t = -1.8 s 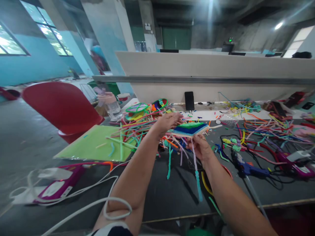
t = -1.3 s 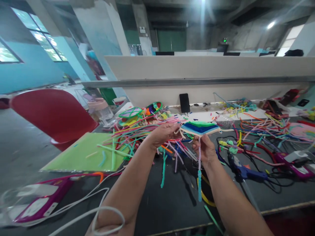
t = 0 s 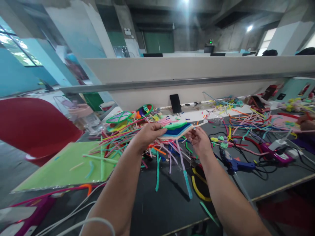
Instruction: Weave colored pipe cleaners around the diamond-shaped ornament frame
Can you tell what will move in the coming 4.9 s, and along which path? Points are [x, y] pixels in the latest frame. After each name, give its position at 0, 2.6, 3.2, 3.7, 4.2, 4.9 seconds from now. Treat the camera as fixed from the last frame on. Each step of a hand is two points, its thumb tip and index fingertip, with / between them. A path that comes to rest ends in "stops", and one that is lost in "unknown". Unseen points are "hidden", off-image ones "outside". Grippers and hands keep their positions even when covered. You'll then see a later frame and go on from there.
diamond-shaped woven pipe cleaner ornament: [176, 130] [162, 154] [163, 156] [163, 156] [176, 137] [172, 141]
small metal scissors: hidden [182, 142] [186, 157] stops
left hand: [169, 130]/[166, 135] [177, 139]/[176, 143] [178, 143]/[178, 144] [173, 147]/[175, 144] [162, 127]/[164, 132] [168, 138]/[167, 135]
right hand: [194, 129]/[193, 127] [179, 141]/[179, 141] [178, 144]/[180, 146] [183, 135]/[179, 141] [189, 133]/[190, 134] [168, 140]/[165, 132]

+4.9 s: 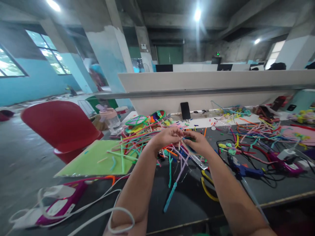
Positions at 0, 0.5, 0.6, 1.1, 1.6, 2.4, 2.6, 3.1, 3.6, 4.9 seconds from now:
diamond-shaped woven pipe cleaner ornament: [187, 142] [201, 150] [201, 150] [202, 153] [206, 151] [206, 151] [208, 151] [214, 150] [218, 152] [205, 153]
left hand: [184, 139]/[183, 136] [190, 138]/[187, 135] [190, 137]/[187, 135] [189, 137]/[183, 137] [188, 136]/[188, 136] [194, 140]/[194, 141] [196, 141]/[195, 143] [186, 127]/[183, 124] [188, 129]/[185, 124] [192, 145]/[190, 149]
right hand: [183, 140]/[181, 134] [192, 140]/[191, 137] [193, 140]/[190, 138] [193, 141]/[192, 142] [195, 139]/[194, 140] [197, 139]/[195, 139] [199, 140]/[197, 138] [215, 132]/[211, 132] [216, 132]/[211, 127] [196, 141]/[195, 141]

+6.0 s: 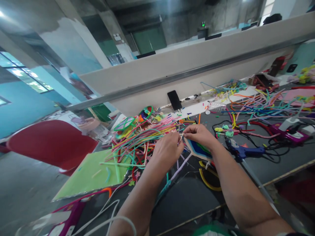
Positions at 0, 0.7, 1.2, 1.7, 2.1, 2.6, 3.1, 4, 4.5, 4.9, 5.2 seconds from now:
diamond-shaped woven pipe cleaner ornament: [197, 147] [197, 150] [194, 150] [196, 153] [199, 148] [209, 136] [207, 135] [194, 153] [195, 152] [196, 148] [197, 145]
left hand: [180, 141]/[180, 143] [177, 137]/[179, 138] [180, 140]/[177, 142] [182, 141]/[178, 143] [175, 133]/[175, 133] [180, 134]/[179, 131] [186, 138]/[186, 137] [175, 139]/[178, 138] [179, 141]/[176, 143] [174, 127]/[176, 132] [183, 132]/[184, 133]
right hand: [184, 136]/[184, 136] [181, 139]/[182, 139] [184, 131]/[181, 139] [182, 138]/[180, 140] [185, 134]/[185, 134] [197, 121]/[195, 124] [194, 122]/[196, 124] [180, 140]/[179, 140] [180, 140]/[180, 141] [182, 133]/[183, 134] [185, 128]/[186, 130]

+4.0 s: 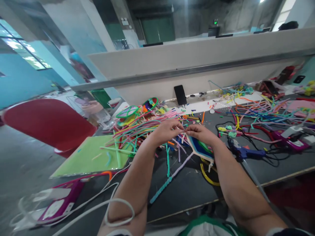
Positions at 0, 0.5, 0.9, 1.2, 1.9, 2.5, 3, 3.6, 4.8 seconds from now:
diamond-shaped woven pipe cleaner ornament: [200, 147] [199, 147] [202, 143] [203, 140] [199, 143] [197, 143] [201, 134] [200, 136] [166, 126]
left hand: [183, 131]/[185, 131] [185, 134]/[181, 136] [182, 120]/[183, 125] [191, 126]/[191, 127] [187, 131]/[186, 131] [186, 131]/[187, 131] [200, 148]/[201, 149] [206, 154]/[204, 159] [180, 128]/[180, 133]
right hand: [186, 133]/[184, 134] [186, 133]/[185, 134] [189, 127]/[190, 128] [194, 122]/[194, 124] [187, 128]/[189, 129] [189, 129]/[189, 128] [200, 118]/[199, 118] [197, 120]/[196, 121] [185, 133]/[183, 134]

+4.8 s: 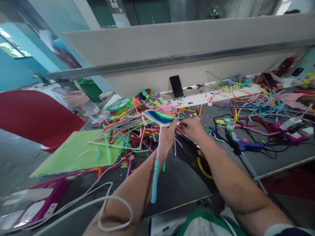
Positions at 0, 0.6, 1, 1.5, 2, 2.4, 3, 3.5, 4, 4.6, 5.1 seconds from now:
diamond-shaped woven pipe cleaner ornament: [160, 119] [161, 119] [161, 118] [159, 118] [160, 117] [159, 117] [160, 117] [164, 119] [185, 125] [187, 127] [194, 135]
small metal scissors: [188, 138] [181, 126] [181, 126] [189, 138] [189, 138] [189, 138] [189, 138] [189, 138] [189, 138] [189, 138] hidden
left hand: [176, 121]/[175, 126] [177, 122]/[175, 126] [177, 120]/[175, 124] [176, 119]/[175, 124] [176, 117]/[174, 124] [176, 118]/[175, 122] [176, 118]/[175, 122] [179, 121]/[178, 126] [198, 139]/[195, 141] [170, 116]/[172, 120] [180, 124]/[179, 125]
right hand: [181, 125]/[180, 127] [181, 125]/[180, 126] [181, 124]/[180, 126] [177, 121]/[180, 127] [179, 123]/[182, 125] [180, 123]/[179, 124] [179, 124]/[179, 126] [182, 122]/[183, 127] [184, 122]/[184, 123] [185, 123]/[188, 124] [184, 126]/[183, 124]

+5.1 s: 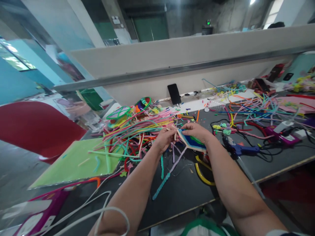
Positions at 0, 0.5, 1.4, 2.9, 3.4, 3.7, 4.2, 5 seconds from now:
left hand: [177, 130]/[177, 132] [176, 130]/[176, 127] [178, 129]/[176, 130] [178, 132]/[180, 131] [171, 126]/[171, 124] [177, 131]/[178, 126] [179, 132]/[178, 133] [179, 134]/[182, 130]

